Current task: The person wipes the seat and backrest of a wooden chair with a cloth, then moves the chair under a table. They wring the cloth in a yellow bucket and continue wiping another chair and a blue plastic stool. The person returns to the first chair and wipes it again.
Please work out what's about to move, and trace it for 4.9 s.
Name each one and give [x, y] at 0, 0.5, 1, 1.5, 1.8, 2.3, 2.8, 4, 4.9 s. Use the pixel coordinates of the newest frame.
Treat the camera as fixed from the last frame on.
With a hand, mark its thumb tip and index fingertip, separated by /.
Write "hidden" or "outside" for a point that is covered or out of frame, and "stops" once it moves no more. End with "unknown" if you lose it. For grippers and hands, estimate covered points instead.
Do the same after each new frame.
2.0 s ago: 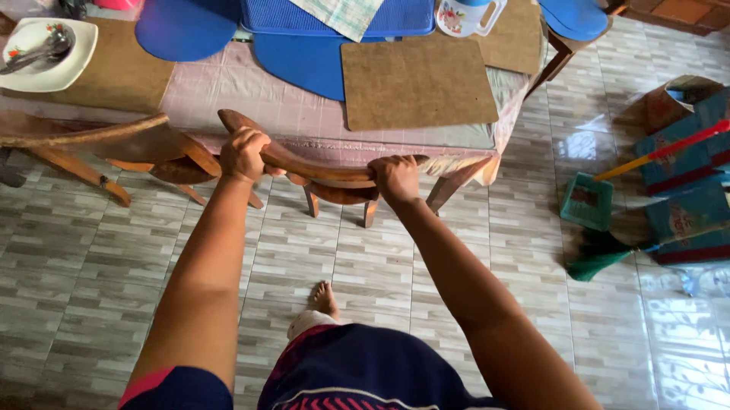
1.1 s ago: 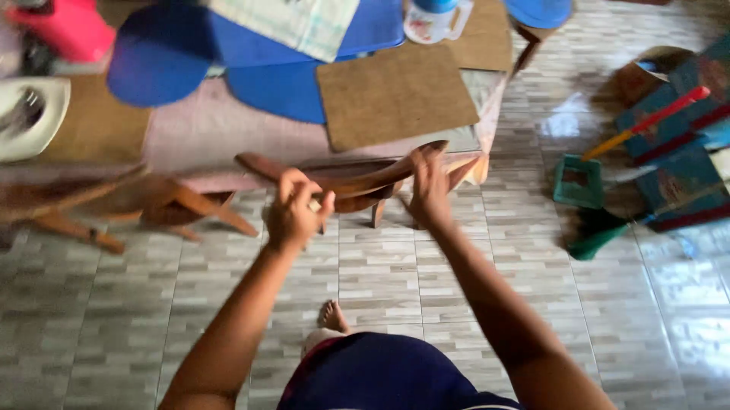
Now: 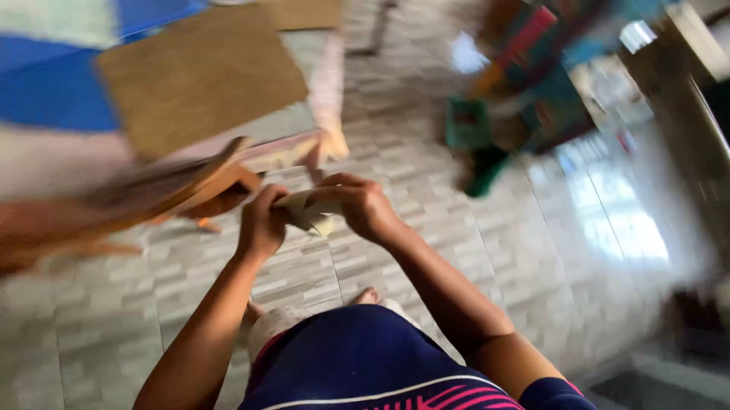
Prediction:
beige cleaning cloth: [308, 212] outside outside outside outside outside outside outside outside
left hand: [287, 203]/[293, 193] outside outside unknown
right hand: [339, 199]/[315, 194] outside outside unknown

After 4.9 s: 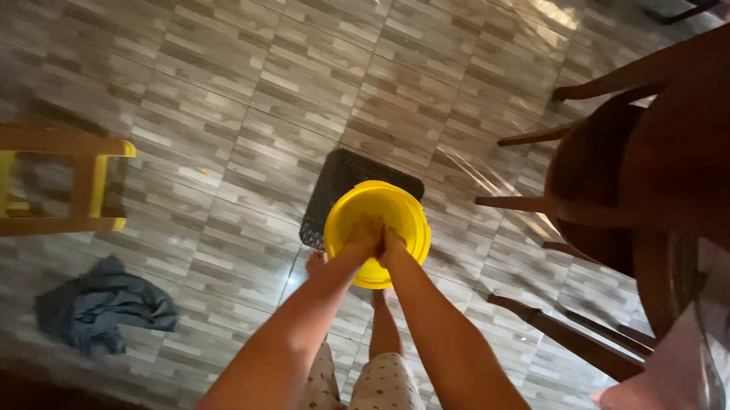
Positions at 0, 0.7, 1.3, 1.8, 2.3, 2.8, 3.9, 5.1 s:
beige cleaning cloth: [380, 233] [374, 231] [381, 241] [374, 235] [370, 237] [364, 240] [501, 408] outside
left hand: [382, 223]/[376, 219] [373, 243]/[365, 242] [375, 223]/[382, 222] [384, 207]/[382, 228] [378, 221]/[375, 227] [375, 218]/[370, 226] [515, 408]/[509, 384] outside
right hand: [386, 220]/[379, 224] [381, 219]/[370, 217] [390, 232]/[375, 226] [359, 243]/[361, 242] [359, 253]/[359, 252] [352, 247]/[357, 240] outside outside

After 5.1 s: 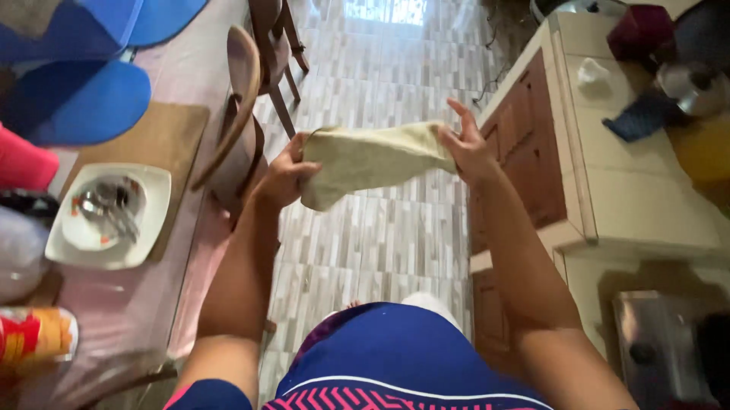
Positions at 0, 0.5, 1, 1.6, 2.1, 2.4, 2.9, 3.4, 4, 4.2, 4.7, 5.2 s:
beige cleaning cloth: [371, 159] outside outside outside outside outside outside outside outside outside outside outside
left hand: [316, 167]/[322, 139] outside outside outside outside outside outside outside outside outside outside outside
right hand: [448, 130]/[447, 115] outside outside outside outside outside outside outside outside outside outside outside

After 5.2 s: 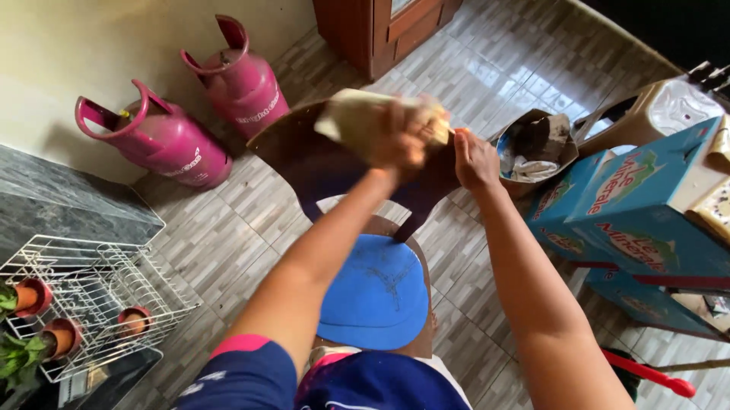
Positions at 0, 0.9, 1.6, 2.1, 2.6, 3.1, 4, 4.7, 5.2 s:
beige cleaning cloth: [371, 123] [360, 125] [394, 136] [406, 129] [397, 131] [415, 126] [305, 247] [307, 305] [306, 319]
left hand: [422, 139]/[434, 110] [397, 140]/[398, 113] [399, 143]/[407, 112] [437, 162]/[435, 117] [418, 162]/[429, 134] [425, 160]/[432, 133] [316, 250]/[319, 241] [306, 285]/[291, 287] [310, 302]/[300, 301]
right hand: [458, 134]/[454, 133] [441, 146]/[455, 121] [456, 134]/[457, 129] stops

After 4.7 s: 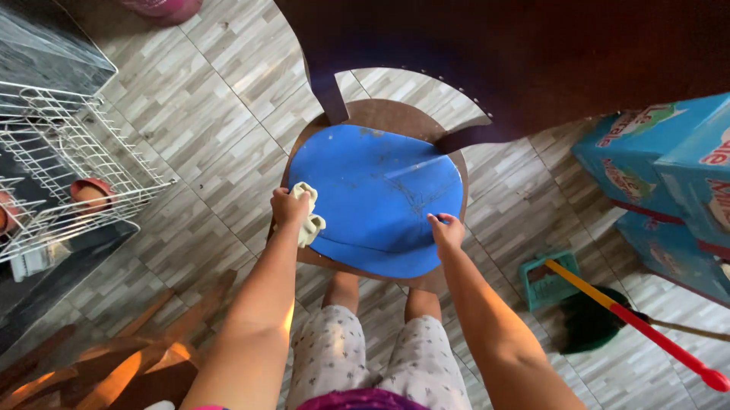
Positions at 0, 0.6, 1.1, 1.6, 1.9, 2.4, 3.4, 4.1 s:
beige cleaning cloth: [306, 216] [304, 236] [228, 281] [308, 366] outside outside outside [435, 348]
stack of blue oval placemats: [376, 200] [381, 227] [301, 242] [323, 247] [242, 339] outside outside outside
left hand: [306, 192]/[285, 191] [309, 217]/[297, 211] [216, 263]/[206, 259] [260, 366]/[248, 354] outside outside outside/[440, 408] [396, 336]/[393, 328]
right hand: [429, 215]/[445, 216] [448, 251]/[451, 240] [368, 264]/[362, 236] [405, 258]/[396, 238] [386, 341]/[352, 302] outside outside [464, 320]/[453, 317]

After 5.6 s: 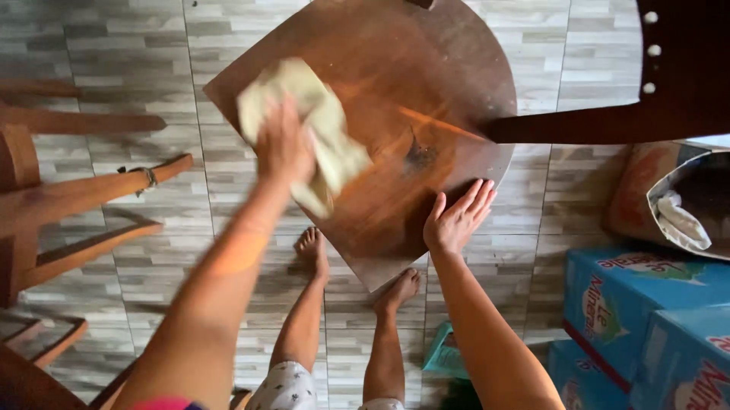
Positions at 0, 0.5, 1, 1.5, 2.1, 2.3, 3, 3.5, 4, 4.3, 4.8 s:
beige cleaning cloth: [302, 131] [273, 120] [284, 130] [272, 113] [311, 51] [362, 147] [346, 126] [432, 121] [459, 74] [458, 56] [450, 159]
left hand: [315, 140]/[318, 115] [280, 119]/[268, 86] [289, 123]/[261, 92] [287, 117]/[284, 89] [346, 67]/[334, 46] [373, 170]/[376, 159] [300, 97]/[290, 79] [438, 156]/[452, 127] [477, 110]/[487, 71] [475, 81]/[472, 56] [466, 189]/[474, 154]
right hand: [443, 193]/[482, 179] [389, 155]/[407, 127] [381, 143]/[404, 115] [383, 144]/[404, 117] [382, 143]/[421, 117] [388, 147]/[417, 122] [403, 175]/[425, 157] [481, 181]/[499, 166] [473, 180]/[499, 166] [472, 181]/[498, 167] [519, 198]/[502, 172]

